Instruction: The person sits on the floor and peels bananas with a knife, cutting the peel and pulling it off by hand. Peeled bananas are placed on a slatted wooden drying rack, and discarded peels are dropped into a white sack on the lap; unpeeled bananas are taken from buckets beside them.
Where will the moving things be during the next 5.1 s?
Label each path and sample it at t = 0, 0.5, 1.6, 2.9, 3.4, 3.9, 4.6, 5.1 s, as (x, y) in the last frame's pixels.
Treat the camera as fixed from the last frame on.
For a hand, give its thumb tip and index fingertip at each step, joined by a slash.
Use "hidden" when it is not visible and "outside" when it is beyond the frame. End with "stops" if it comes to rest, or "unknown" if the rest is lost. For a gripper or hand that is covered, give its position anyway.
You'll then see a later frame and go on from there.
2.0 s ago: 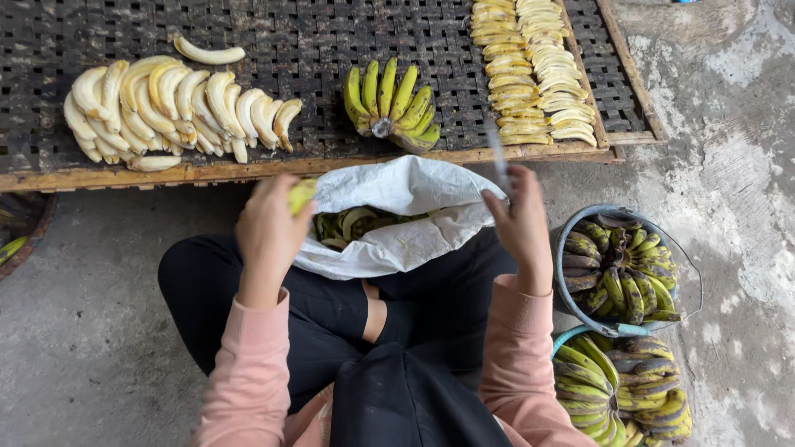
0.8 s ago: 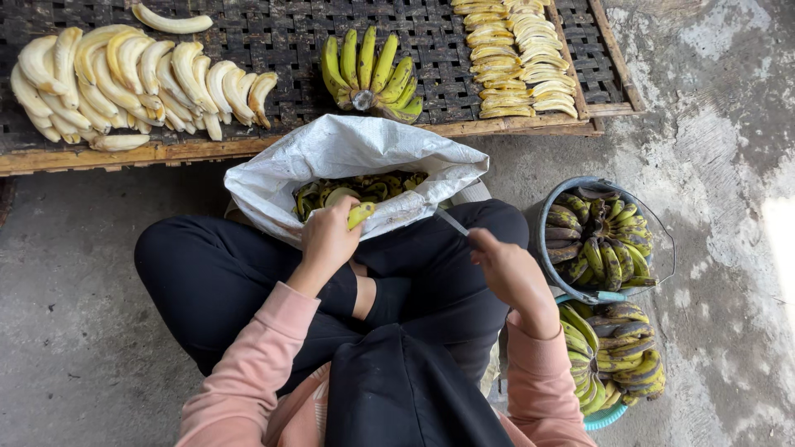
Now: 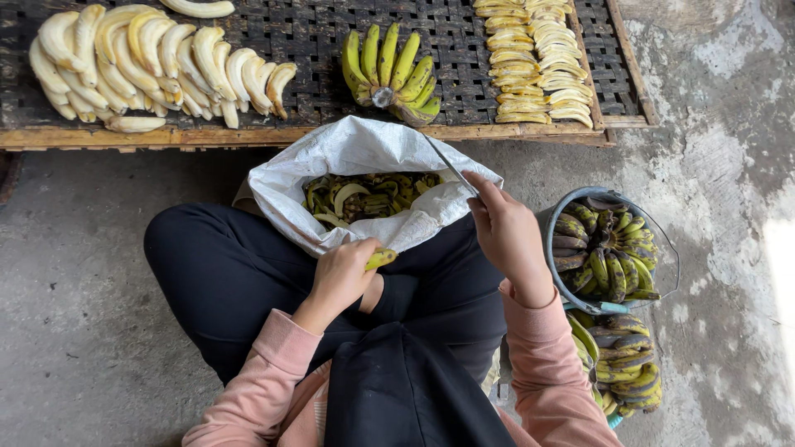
kitchen knife: (462, 178) (468, 268) (432, 256) (464, 228) (454, 255) (432, 261) (488, 215) (505, 210)
single banana: (376, 258) (385, 232) (380, 217) (372, 216) (371, 209) (370, 202) (370, 215) (389, 231)
left hand: (377, 260)/(375, 245) (389, 237)/(385, 220) (386, 221)/(381, 209) (386, 226)/(377, 210) (383, 216)/(375, 200) (383, 211)/(374, 195) (383, 221)/(375, 205) (388, 238)/(394, 221)
right hand: (468, 205)/(466, 177) (477, 280)/(481, 282) (440, 259)/(447, 259) (476, 229)/(472, 234) (471, 264)/(461, 244) (445, 272)/(437, 258) (513, 227)/(495, 210) (507, 222)/(493, 210)

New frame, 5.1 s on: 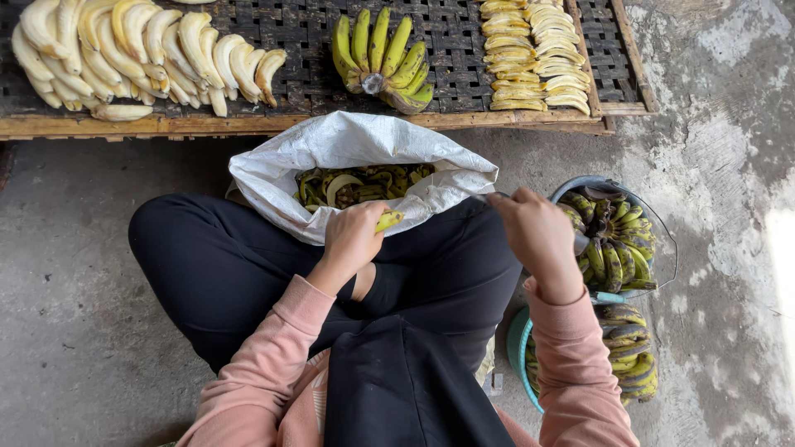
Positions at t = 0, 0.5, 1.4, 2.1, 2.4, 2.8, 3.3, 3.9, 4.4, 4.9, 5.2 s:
kitchen knife: (499, 199) (457, 186) (366, 209) (410, 168) (397, 176) (381, 185) (414, 177) (456, 171) (406, 190) (346, 212) (344, 208)
single banana: (383, 221) (383, 250) (335, 188) (357, 208) (339, 237) (339, 184) (370, 190) (343, 180) (309, 161) (313, 167) (337, 184)
left hand: (382, 227)/(387, 211) (391, 257)/(390, 239) (347, 189)/(351, 185) (353, 226)/(370, 219) (316, 247)/(349, 219) (334, 183)/(347, 178) (345, 178)/(360, 171) (314, 158)/(329, 142) (264, 128)/(289, 105) (260, 134)/(290, 115) (292, 139)/(320, 136)
right hand: (501, 210)/(487, 199) (461, 214)/(460, 191) (369, 225)/(379, 182) (407, 172)/(409, 160) (433, 150)/(433, 150) (367, 198)/(374, 177) (390, 180)/(381, 187) (433, 171)/(422, 172) (367, 226)/(364, 180) (363, 232)/(354, 189) (368, 226)/(359, 187)

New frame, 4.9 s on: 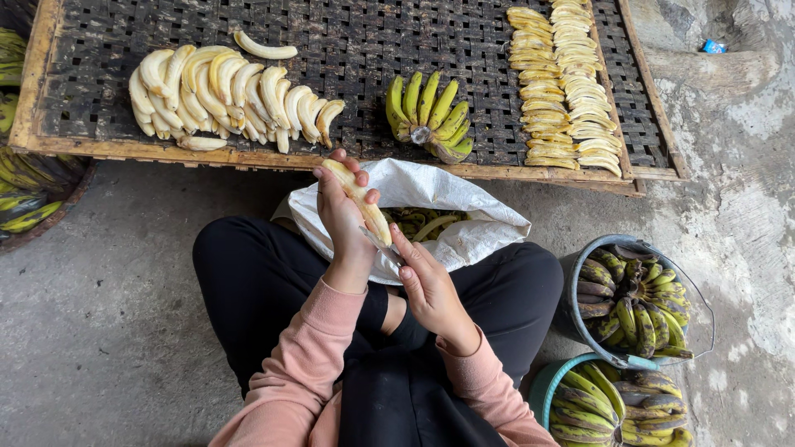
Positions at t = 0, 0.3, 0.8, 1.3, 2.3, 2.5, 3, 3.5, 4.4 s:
kitchen knife: (385, 247) (382, 243) (385, 227) (382, 212) (455, 168) (521, 183) (551, 211) (537, 209) (413, 222)
single banana: (359, 202) (379, 220) (395, 245) (390, 242) (364, 179) (327, 77) (343, 96) stops
single banana: hidden hidden hidden hidden hidden hidden (405, 103) (427, 110) (386, 224)
left hand: (315, 169)/(343, 155) (342, 177)/(367, 176) (374, 198)/(393, 201) (376, 195)/(392, 185) (387, 153)/(378, 141) (339, 87)/(319, 64) (398, 92)/(360, 82) (409, 97)/(411, 88) (392, 217)/(396, 192)
right hand: (399, 267)/(395, 226) (403, 262)/(399, 224) (409, 253)/(404, 217) (407, 246)/(402, 213) (454, 194)/(483, 149) (510, 207)/(558, 171) (540, 226)/(584, 200) (528, 227)/(571, 199) (415, 238)/(433, 200)

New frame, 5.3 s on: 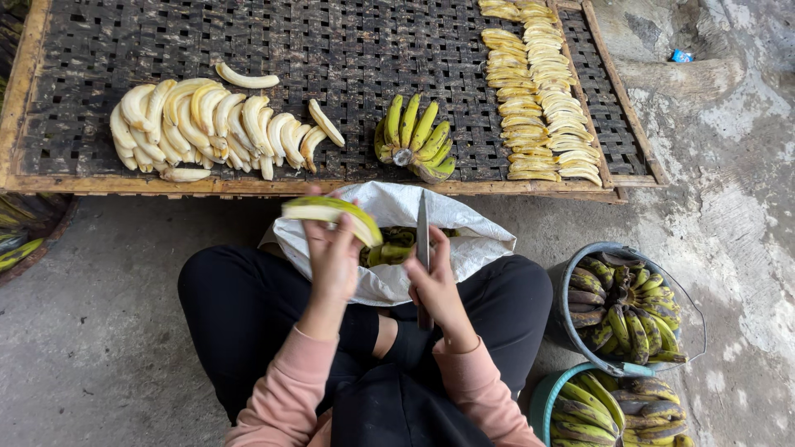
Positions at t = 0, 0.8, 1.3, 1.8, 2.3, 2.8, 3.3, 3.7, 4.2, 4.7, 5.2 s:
kitchen knife: (422, 252) (449, 228) (442, 231) (434, 236) (490, 228) (448, 230) (432, 234) (446, 240) (461, 243) (387, 276) (385, 273)
single banana: (333, 212) (389, 241) (396, 248) (386, 258) (362, 232) (352, 228) (341, 235) (354, 235) (355, 229) (359, 219) (370, 232)
left hand: (343, 216)/(317, 189) (383, 244)/(396, 234) (384, 243)/(390, 240) (360, 238)/(399, 232) (387, 263)/(364, 208) (388, 251)/(340, 201) (329, 209)/(329, 189) (329, 199)/(347, 186) (328, 193)/(347, 176) (322, 186)/(342, 167) (334, 196)/(356, 187)
right hand: (412, 257)/(420, 230) (442, 231)/(446, 221) (420, 233)/(409, 222) (414, 237)/(407, 240) (466, 215)/(463, 208) (415, 238)/(413, 234) (430, 241)/(430, 238) (434, 247)/(435, 226) (450, 245)/(441, 227) (397, 294)/(392, 250) (396, 288)/(393, 245)

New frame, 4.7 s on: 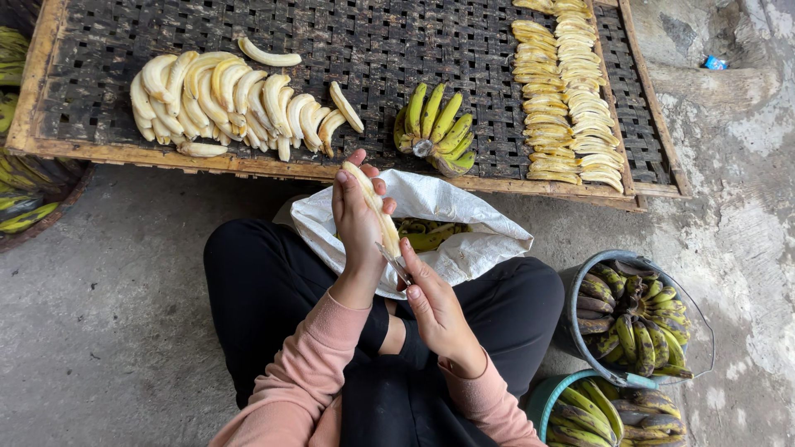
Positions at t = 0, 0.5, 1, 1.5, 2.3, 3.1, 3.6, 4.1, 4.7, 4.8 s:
kitchen knife: (397, 268) (396, 265) (394, 242) (407, 226) (533, 223) (517, 225) (511, 218) (456, 233) (440, 247) (444, 250)
single banana: (374, 209) (384, 223) (402, 255) (396, 253) (340, 116) stops
single banana: hidden hidden hidden (415, 107) (415, 107) (422, 120) (438, 99) (437, 245) (393, 229) (354, 210)
green-yellow banana bunch: (435, 129) (435, 129) (435, 129) (435, 129) (435, 129) (436, 138) (449, 137) (435, 132) stops
left hand: (338, 172)/(360, 154) (351, 183)/(373, 175) (375, 208)/(402, 207) (403, 221)/(404, 199) (420, 130)/(391, 89) (413, 145)/(418, 109) (441, 114)/(428, 88) (426, 213)/(439, 194) (393, 226)/(387, 204) (358, 211)/(346, 185)
right hand: (407, 287)/(405, 243) (406, 281)/(406, 238) (412, 270)/(409, 232) (412, 254)/(415, 217) (523, 234)/(559, 209) (506, 235)/(542, 211) (503, 238)/(536, 206) (451, 254)/(477, 210) (460, 221)/(433, 233) (459, 224)/(435, 236)

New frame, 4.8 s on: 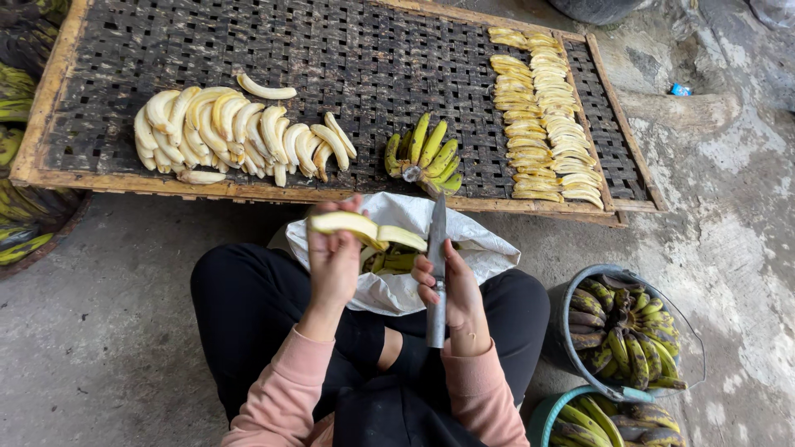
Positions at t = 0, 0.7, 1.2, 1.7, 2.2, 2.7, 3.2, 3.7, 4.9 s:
kitchen knife: (436, 267) (404, 252) (451, 241) (441, 239) (505, 230) (436, 236) (426, 245) (426, 245) (393, 276)
single banana: (348, 226) (373, 222) (374, 236) (401, 252) (368, 250) (389, 231) (349, 202) (371, 205) (372, 221)
left hand: (352, 230)/(339, 206) (369, 224)/(376, 209) (364, 237)/(386, 239) (393, 241)/(387, 228) (372, 235)/(377, 213) (385, 213)/(396, 192) (346, 189)/(341, 168) (368, 196)/(364, 174) (338, 195)/(357, 186)
right hand: (449, 241)/(427, 254) (406, 260)/(404, 233) (446, 230)/(449, 222) (418, 235)/(410, 240) (477, 219)/(469, 221) (416, 232)/(409, 220) (417, 252)/(414, 240) (400, 255)/(402, 247) (404, 294)/(402, 253)

